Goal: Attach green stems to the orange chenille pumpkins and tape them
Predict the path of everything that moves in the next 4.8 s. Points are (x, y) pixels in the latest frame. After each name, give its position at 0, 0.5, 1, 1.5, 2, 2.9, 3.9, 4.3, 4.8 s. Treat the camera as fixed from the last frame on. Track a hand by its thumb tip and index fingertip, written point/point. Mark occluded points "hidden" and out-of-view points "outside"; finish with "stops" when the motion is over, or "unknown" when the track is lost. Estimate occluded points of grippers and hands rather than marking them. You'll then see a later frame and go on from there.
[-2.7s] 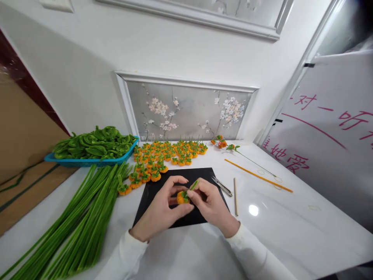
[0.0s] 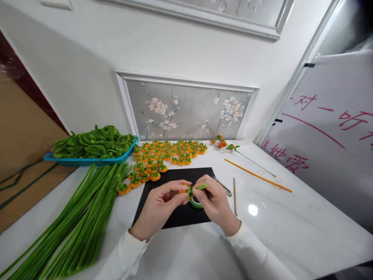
orange chenille pumpkin with green stem: (186, 194) (186, 187) (187, 191) (186, 190) (187, 190) (187, 186) (186, 186) (183, 190) (187, 189)
left hand: (188, 195)/(189, 190) (186, 190)/(185, 183) (186, 192)/(187, 188) (184, 191)/(184, 185) (183, 192)/(187, 190) (182, 188)/(187, 175) (185, 191)/(185, 177) (184, 194)/(185, 182) (192, 197)/(189, 177)

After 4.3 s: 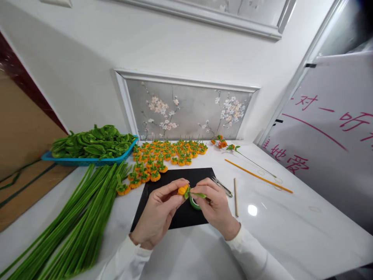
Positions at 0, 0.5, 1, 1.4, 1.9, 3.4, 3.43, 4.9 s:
orange chenille pumpkin with green stem: (184, 191) (187, 190) (187, 194) (182, 197) (181, 201) (182, 214) stops
left hand: (185, 195)/(186, 182) (193, 199)/(190, 178) (185, 188)/(192, 191) (191, 199)/(192, 195) (182, 187)/(183, 199) (192, 204)/(188, 207) (192, 204)/(188, 208) (193, 205)/(182, 216)
right hand: (195, 193)/(189, 194) (200, 188)/(197, 194) (197, 189)/(194, 194) (194, 190)/(194, 198) (191, 195)/(189, 200) (191, 197)/(185, 198) (190, 198)/(184, 198) (188, 200)/(183, 195)

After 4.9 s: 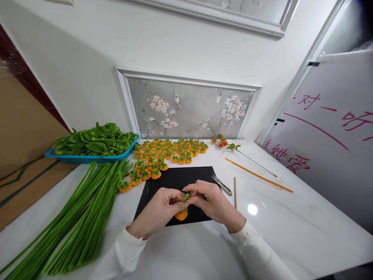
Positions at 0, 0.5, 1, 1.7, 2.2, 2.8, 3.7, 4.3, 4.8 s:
orange chenille pumpkin with green stem: (181, 213) (182, 212) (184, 206) (176, 198) (180, 202) (184, 198) (176, 197) (179, 197) (178, 199)
left hand: (193, 202)/(181, 213) (193, 200)/(186, 214) (191, 194)/(193, 199) (189, 194)/(188, 198) (187, 199)/(189, 204) (190, 213)/(192, 187) (185, 194)/(188, 199) (190, 202)/(192, 195) (185, 195)/(188, 198)
right hand: (187, 198)/(182, 193) (188, 199)/(182, 193) (192, 192)/(192, 196) (190, 194)/(187, 190) (193, 193)/(186, 198) (193, 190)/(193, 195) (192, 193)/(187, 193) (196, 191)/(190, 198) (193, 192)/(188, 197)

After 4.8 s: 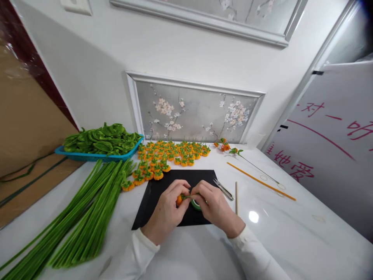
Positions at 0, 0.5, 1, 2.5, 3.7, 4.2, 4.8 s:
orange chenille pumpkin with green stem: (181, 200) (181, 204) (181, 208) hidden hidden hidden hidden
left hand: (187, 196)/(190, 200) (187, 199)/(190, 206) (187, 202)/(190, 204) (187, 200)/(190, 212) (186, 196)/(191, 201) (187, 197)/(189, 204) (186, 200)/(189, 206)

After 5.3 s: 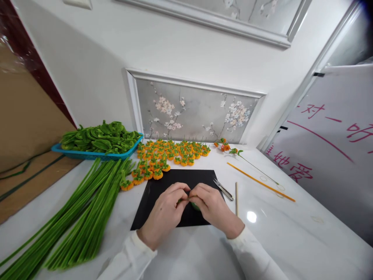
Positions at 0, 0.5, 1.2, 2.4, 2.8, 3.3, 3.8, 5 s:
left hand: (185, 198)/(189, 206) (186, 198)/(190, 208) (186, 198)/(188, 207) (183, 196)/(193, 187) stops

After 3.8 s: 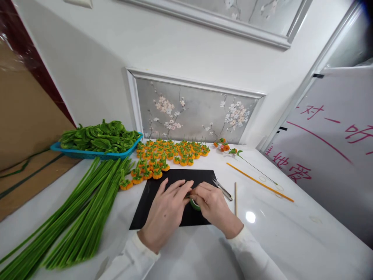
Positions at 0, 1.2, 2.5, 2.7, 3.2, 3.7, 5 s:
left hand: (184, 195)/(194, 184) (184, 196)/(193, 186) (186, 196)/(191, 191) (184, 195)/(191, 189) (181, 197)/(191, 194) (186, 199)/(192, 197) (193, 197)/(192, 207)

